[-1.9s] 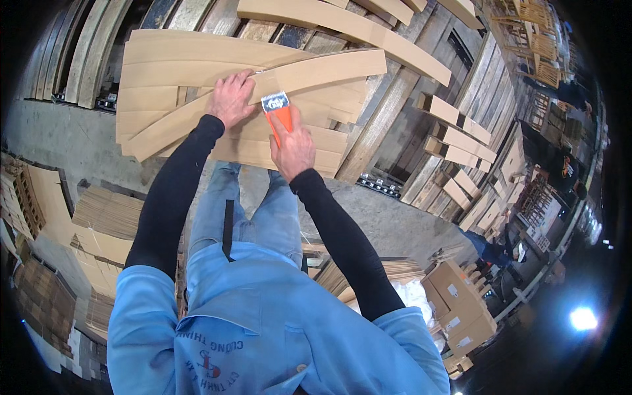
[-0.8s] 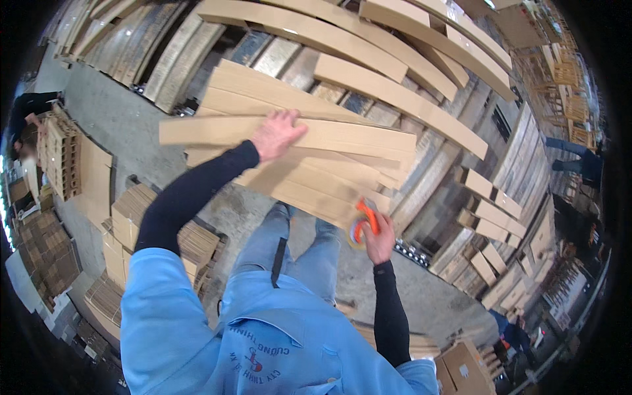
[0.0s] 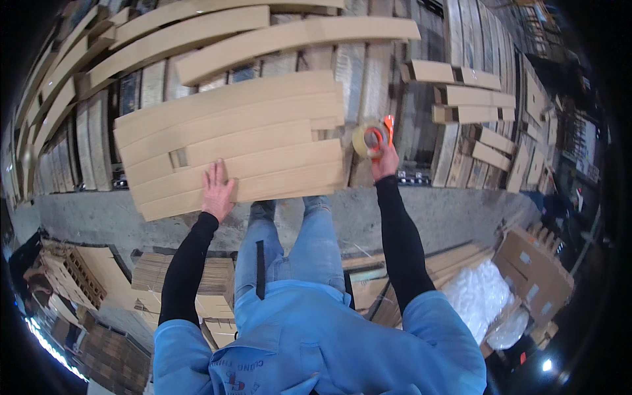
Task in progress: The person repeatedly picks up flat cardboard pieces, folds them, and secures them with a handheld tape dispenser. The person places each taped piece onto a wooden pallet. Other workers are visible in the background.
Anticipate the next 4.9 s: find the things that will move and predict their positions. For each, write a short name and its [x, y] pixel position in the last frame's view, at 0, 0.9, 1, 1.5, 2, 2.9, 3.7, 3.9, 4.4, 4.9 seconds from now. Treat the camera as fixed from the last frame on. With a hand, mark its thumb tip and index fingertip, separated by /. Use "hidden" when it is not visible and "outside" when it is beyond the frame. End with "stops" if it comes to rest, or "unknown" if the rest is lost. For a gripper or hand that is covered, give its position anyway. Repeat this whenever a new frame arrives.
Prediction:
orange tape dispenser: [374, 137] [364, 129] [364, 129] [364, 129] [364, 129] [364, 129] [364, 129] [364, 129] [366, 136] [238, 132]
long creased cardboard piece: [235, 145] [230, 147] [229, 146] [222, 141] [218, 134] [202, 136] [213, 161] [209, 140] [224, 140] [222, 143]
left hand: [234, 205]/[232, 182] [217, 191]/[218, 183] [221, 183]/[221, 176] [219, 159]/[217, 156] [223, 159]/[222, 159] [234, 161]/[232, 161] [191, 180]/[189, 162] [179, 188]/[171, 172] [229, 156]/[223, 143] [234, 153]/[228, 142]
right hand: [381, 142]/[381, 136] [306, 188]/[313, 167] [305, 177]/[313, 165] [307, 144]/[317, 126] [271, 116]/[267, 76] [263, 145]/[253, 129] [262, 170]/[253, 149] [379, 135]/[408, 140] [372, 143]/[375, 136] [247, 151]/[233, 122]

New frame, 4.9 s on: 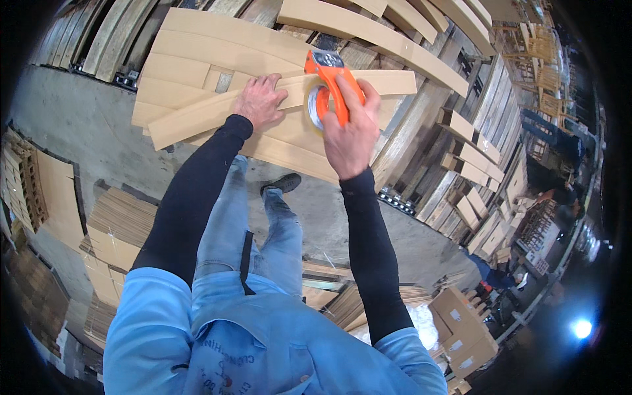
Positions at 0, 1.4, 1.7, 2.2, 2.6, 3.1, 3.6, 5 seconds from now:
orange tape dispenser: [330, 91] [306, 108] [302, 101] [306, 137] [304, 129] [333, 171] [356, 240] [397, 154]
long creased cardboard piece: [281, 94] [282, 100] [279, 99] [277, 95] [275, 95] [273, 94] [181, 15] hidden
long creased cardboard piece: [272, 114] [272, 114] [272, 114] [272, 114] [272, 114] [272, 114] [272, 114] [287, 104]
left hand: [278, 111]/[278, 97] [281, 116]/[283, 86] [276, 116]/[277, 92] [275, 113]/[275, 91] [299, 107]/[286, 82] [299, 105]/[300, 84] [147, 35]/[159, 13] [206, 218]/[197, 203]
right hand: [330, 113]/[339, 80] [301, 133]/[302, 107] [298, 125]/[298, 99] [300, 164]/[302, 139] [298, 148]/[301, 129] [333, 176]/[341, 158] [353, 240]/[366, 230] [318, 168]/[335, 172]

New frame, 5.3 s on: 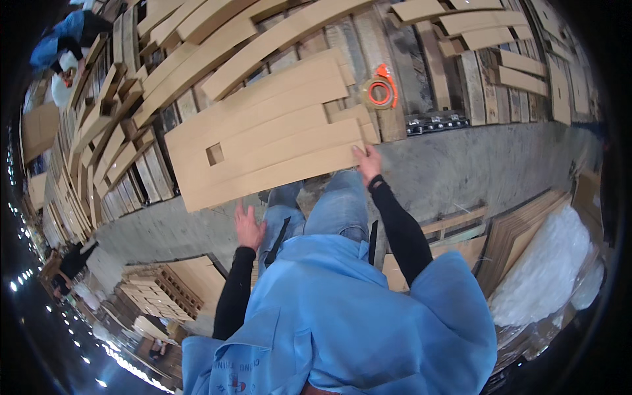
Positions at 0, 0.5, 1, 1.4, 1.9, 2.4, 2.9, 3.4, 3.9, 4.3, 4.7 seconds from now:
orange tape dispenser: [381, 90] [381, 90] [381, 90] [381, 90] [381, 90] [381, 90] [381, 90] [404, 90] [282, 105] [277, 111] [312, 130]
long creased cardboard piece: [269, 136] [254, 147] [227, 150] [230, 144] [217, 148] [228, 147] [243, 136] [256, 129] [256, 132] [259, 134] [260, 135]
left hand: [263, 219]/[254, 208] [256, 177]/[257, 170] [262, 161]/[256, 158] [263, 156]/[261, 153] [263, 154]/[262, 153] [267, 173]/[267, 166] [246, 166]/[237, 157] [277, 139]/[267, 133] [277, 138]/[268, 131] [278, 141]/[272, 130] [281, 136]/[277, 124]
right hand: [353, 150]/[359, 146] [328, 183]/[326, 155] [307, 146]/[315, 136] [298, 116]/[285, 83] [292, 118]/[287, 106] [297, 146]/[277, 139] [376, 90]/[403, 80] [404, 98]/[405, 93] [285, 118]/[267, 99] [278, 123]/[273, 116] [311, 148]/[303, 134]

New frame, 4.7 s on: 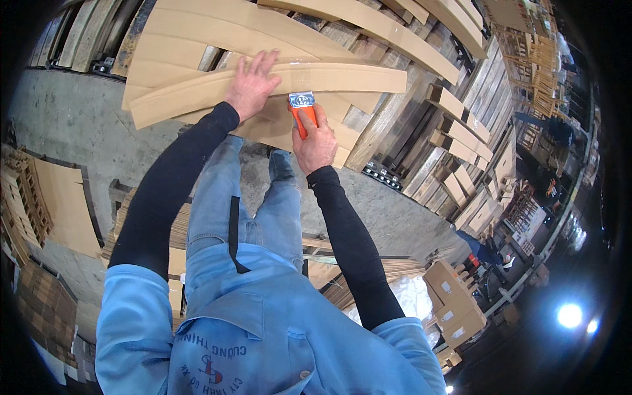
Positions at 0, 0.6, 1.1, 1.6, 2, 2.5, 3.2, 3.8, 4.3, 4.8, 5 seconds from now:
orange tape dispenser: [303, 112] [293, 102] [286, 88] [285, 94] [285, 85] [283, 84] [351, 173] [371, 121] stops
long creased cardboard piece: [267, 80] [266, 77] [261, 77] [255, 66] [253, 56] [253, 55] outside [82, 27] stops
long creased cardboard piece: [267, 111] [267, 111] [267, 111] [267, 111] [267, 111] [267, 111] [267, 111] [307, 92] [295, 100] [271, 71] [244, 63]
left hand: [266, 91]/[276, 78] [270, 92]/[278, 62] [266, 90]/[266, 63] [258, 65]/[262, 47] [252, 71]/[263, 50] [272, 68]/[268, 44] [112, 33]/[119, 5] [212, 127]/[224, 119] [192, 135]/[201, 127] [195, 103]/[198, 89] [196, 105]/[196, 100]
right hand: [296, 130]/[300, 112] [289, 124]/[291, 104] [282, 113]/[284, 92] [279, 117]/[281, 96] [277, 112]/[281, 89] [276, 103]/[278, 87] [357, 177]/[363, 163] [377, 129]/[381, 120] [353, 135]/[367, 117] [291, 104]/[298, 101] [289, 77]/[309, 49]

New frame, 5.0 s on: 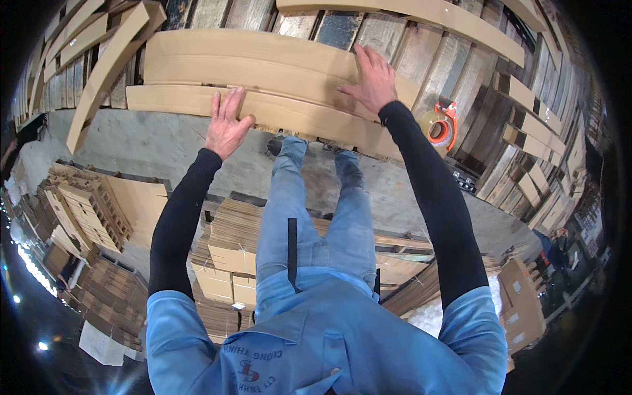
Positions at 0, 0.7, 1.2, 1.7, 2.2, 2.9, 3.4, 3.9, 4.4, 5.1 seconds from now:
orange tape dispenser: [439, 126] [439, 126] [439, 126] [437, 124] [392, 168] [365, 85] [374, 112] [359, 94] [377, 129] [377, 117]
long creased cardboard piece: [276, 91] [257, 94] [288, 97] [331, 83] [329, 86] [324, 93] [328, 90] [344, 106] [339, 102] [344, 94]
left hand: [248, 123]/[247, 120] [264, 145]/[269, 136] [268, 125]/[269, 104] [323, 105]/[321, 88] [325, 104]/[321, 90] [327, 103]/[327, 86] [338, 91]/[353, 79] [340, 112]/[333, 78] [340, 104]/[331, 81] [336, 98]/[333, 72]
right hand: [341, 83]/[356, 49] [336, 130]/[314, 113] [360, 98]/[332, 93] [434, 130]/[445, 132] [410, 179]/[404, 133] [371, 105]/[358, 82] [373, 137]/[367, 112] [364, 122]/[353, 101] [379, 155]/[368, 131] [378, 144]/[369, 121]

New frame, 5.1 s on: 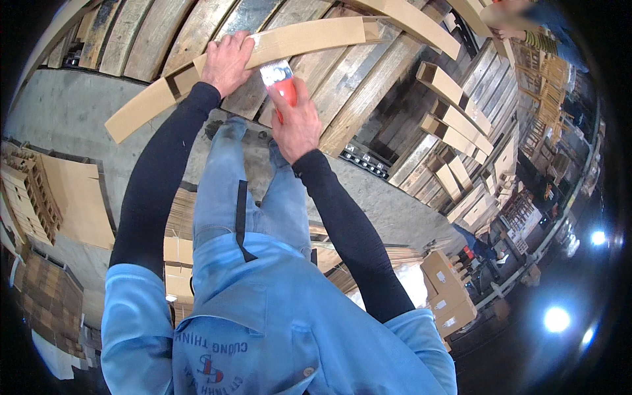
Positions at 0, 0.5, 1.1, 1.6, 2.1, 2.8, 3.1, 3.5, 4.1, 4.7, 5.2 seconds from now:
orange tape dispenser: [280, 87] [273, 73] [310, 171] [335, 214] [327, 213] [326, 226] [323, 240] [312, 252] [328, 264] [369, 260] [399, 256]
long creased cardboard piece: [242, 54] [244, 53] [251, 49] [216, 61] hidden hidden hidden hidden hidden hidden hidden
flat slotted cardboard sheet: hidden hidden [466, 206] [466, 206] [466, 206] [466, 206] [466, 206] [466, 206] [466, 206] [468, 209] [477, 227]
left hand: [246, 69]/[248, 43] [268, 59]/[258, 38] [280, 58]/[276, 34] [235, 75]/[259, 57] [104, 16]/outside [265, 78]/[262, 57] [323, 99]/[324, 73] [386, 185]/[386, 176] [436, 181]/[430, 163] [453, 193]/[451, 188] [464, 213]/[463, 210]
right hand: [278, 113]/[270, 89] [267, 88]/[264, 75] [311, 172]/[312, 155] [340, 214]/[343, 203] [330, 209]/[332, 202] [328, 228]/[326, 226] [324, 242]/[320, 241] [315, 254]/[309, 254] [331, 268]/[327, 270] [371, 262]/[367, 262] [401, 258]/[398, 258]

